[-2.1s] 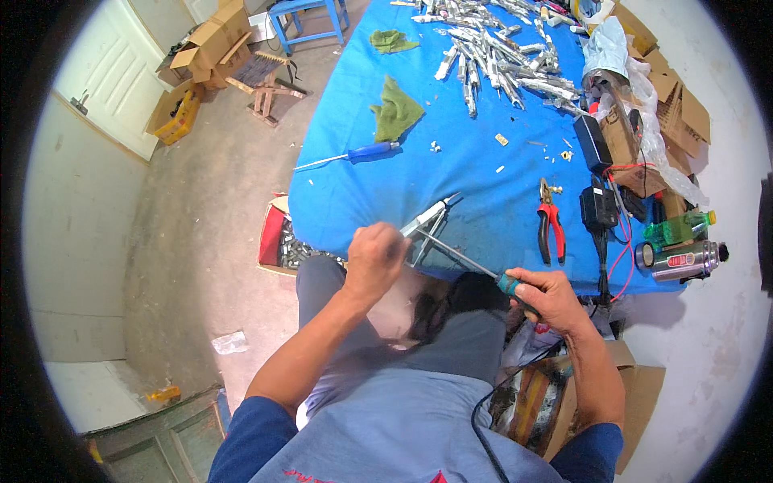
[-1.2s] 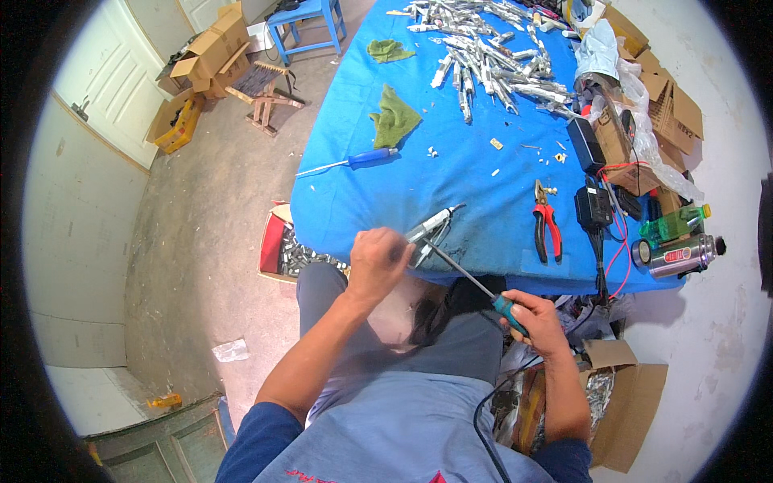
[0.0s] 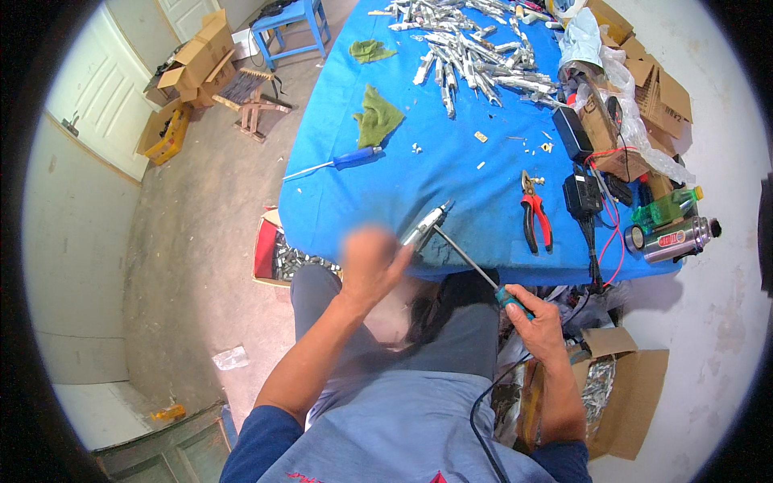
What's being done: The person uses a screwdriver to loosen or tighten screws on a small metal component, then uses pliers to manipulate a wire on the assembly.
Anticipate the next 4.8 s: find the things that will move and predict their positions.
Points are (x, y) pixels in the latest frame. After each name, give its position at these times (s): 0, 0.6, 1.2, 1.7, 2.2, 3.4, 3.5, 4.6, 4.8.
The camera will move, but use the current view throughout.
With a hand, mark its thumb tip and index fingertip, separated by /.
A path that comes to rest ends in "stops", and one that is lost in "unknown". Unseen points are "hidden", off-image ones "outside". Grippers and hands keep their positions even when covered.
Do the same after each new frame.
right hand: (509, 307)/(510, 289) (514, 312)/(514, 295) (517, 316)/(516, 296) (519, 315)/(517, 294) (516, 306)/(513, 285) (520, 297)/(516, 278) stops

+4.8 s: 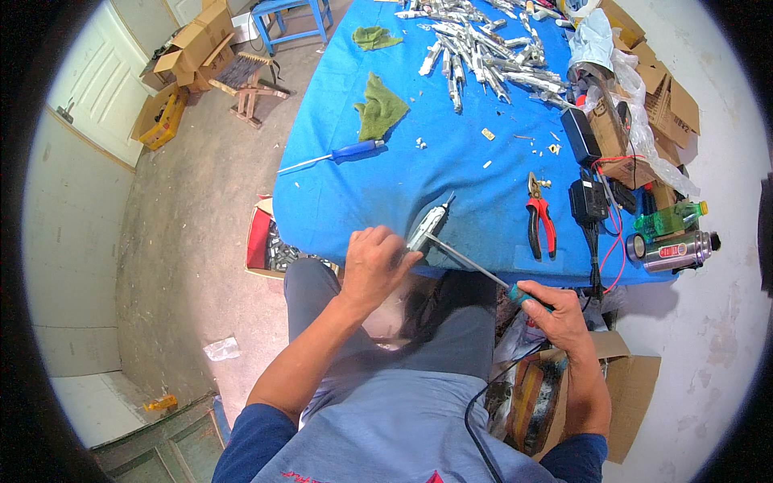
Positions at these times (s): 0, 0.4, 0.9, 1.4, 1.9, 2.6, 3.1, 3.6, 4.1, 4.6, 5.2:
teal-handled screwdriver: (494, 278) (490, 275) (486, 280) (483, 277) (485, 280) (477, 284) (472, 226) (418, 196) (407, 203) (389, 201) (400, 181)
silver metal hinge assembly: hidden (425, 227) (423, 226) (420, 230) (423, 228) (421, 226) (429, 224) (432, 263) (433, 239) (413, 226) (407, 227)
right hand: (523, 306)/(520, 285) (523, 301)/(518, 281) (513, 303)/(508, 285) (514, 295)/(503, 283) (512, 307)/(509, 285) (510, 303)/(499, 294) (468, 274)/(481, 260) (427, 237)/(452, 228) (443, 237)/(448, 213) (425, 220)/(424, 197) (427, 217)/(439, 198)

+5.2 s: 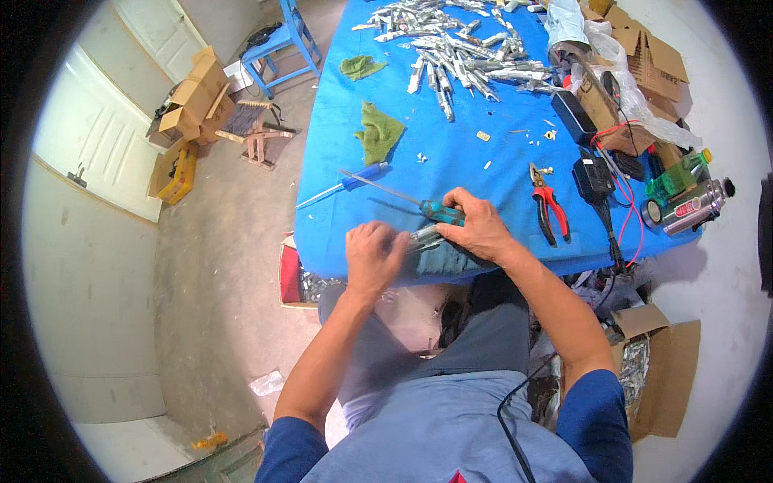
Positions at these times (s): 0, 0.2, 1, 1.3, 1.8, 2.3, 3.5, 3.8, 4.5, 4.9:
teal-handled screwdriver: (408, 197) (405, 194) (488, 273) (478, 289) (471, 293) (473, 301) (478, 292) (480, 291) (478, 298) (476, 301)
left hand: (404, 236)/(393, 237) (406, 239)/(393, 237) (412, 246)/(399, 239) (411, 246)/(399, 240) (412, 245)/(398, 239) (418, 256)/(405, 252) (424, 252)/(408, 252) stops
right hand: (439, 226)/(448, 206) (435, 222)/(446, 203) (524, 303)/(514, 282) (513, 318)/(503, 300) (498, 319)/(488, 299) (499, 333)/(492, 309) (499, 330)/(499, 303) (507, 325)/(502, 306) (503, 334)/(498, 310) (501, 335)/(495, 312)

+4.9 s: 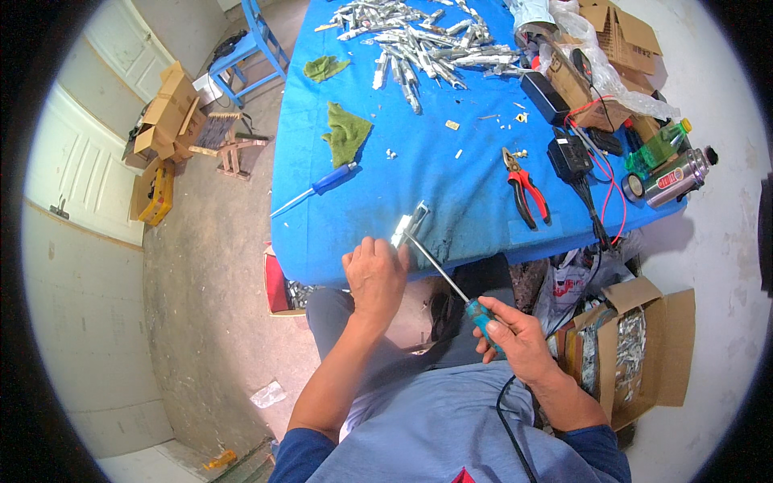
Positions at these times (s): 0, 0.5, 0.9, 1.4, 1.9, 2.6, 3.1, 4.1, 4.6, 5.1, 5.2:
teal-handled screwdriver: (460, 293) (459, 295) (456, 285) (473, 282) (470, 288) (455, 269) (463, 267) (451, 269) (467, 277) stops
silver metal hinge assembly: (407, 227) (407, 225) (406, 222) (410, 225) (411, 229) (406, 215) (404, 216) (400, 209) (405, 219) stops
right hand: (488, 325)/(480, 302) (483, 324)/(477, 301) (480, 320)/(476, 298) (502, 307)/(493, 286) (501, 308)/(491, 292) (482, 306)/(479, 278) (492, 290)/(484, 271) (473, 304)/(469, 275) (492, 295)/(479, 277) (495, 301)/(482, 283) (496, 300)/(481, 283)

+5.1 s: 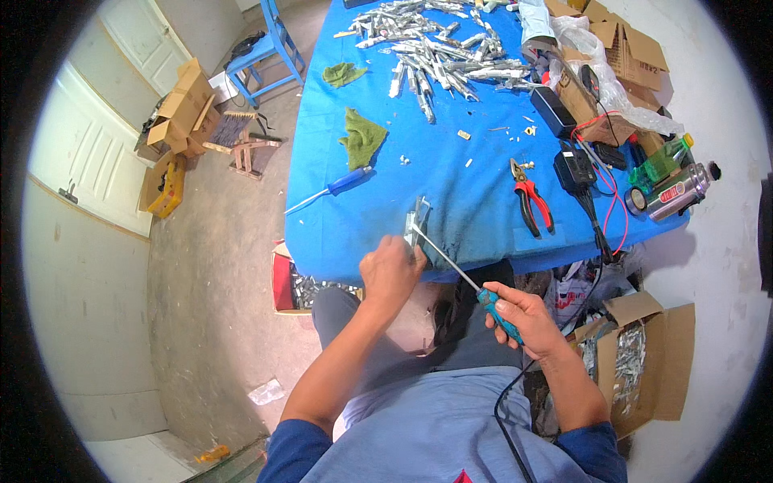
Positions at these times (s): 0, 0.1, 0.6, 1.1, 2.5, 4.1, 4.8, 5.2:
teal-handled screwdriver: (472, 284) (472, 284) (472, 276) (472, 268) (477, 273) (486, 242) (476, 251) (487, 239)
right hand: (498, 304)/(486, 287) (499, 303)/(485, 287) (499, 290)/(486, 278) (497, 283)/(485, 268) (503, 293)/(492, 277) (510, 247)/(497, 242) (501, 274)/(492, 250) (515, 259)/(502, 230)

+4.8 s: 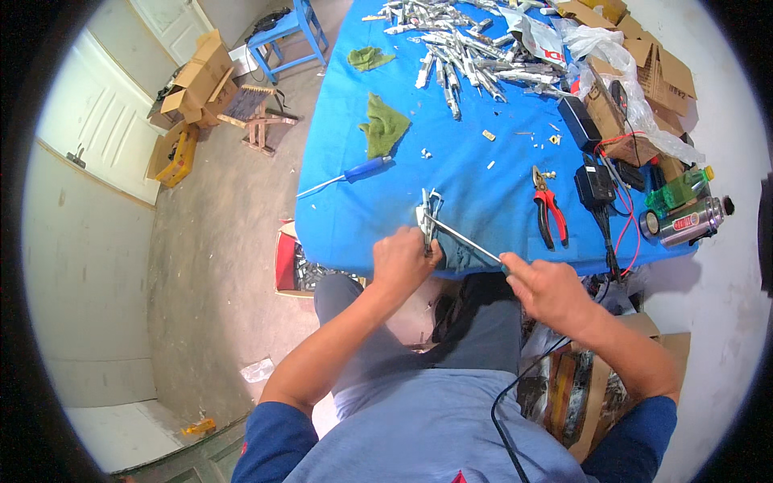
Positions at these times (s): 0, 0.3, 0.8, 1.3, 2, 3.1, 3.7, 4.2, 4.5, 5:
teal-handled screwdriver: (490, 256) (502, 245) (502, 240) (503, 242) (505, 254) (503, 243) (505, 241) (504, 232) (509, 254) (501, 254)
right hand: (512, 282)/(507, 257) (528, 270)/(518, 238) (532, 260)/(523, 240) (536, 263)/(528, 242) (539, 275)/(532, 253) (531, 264)/(524, 245) (537, 265)/(530, 243) (537, 242)/(529, 233) (537, 272)/(530, 251) (531, 274)/(525, 255)

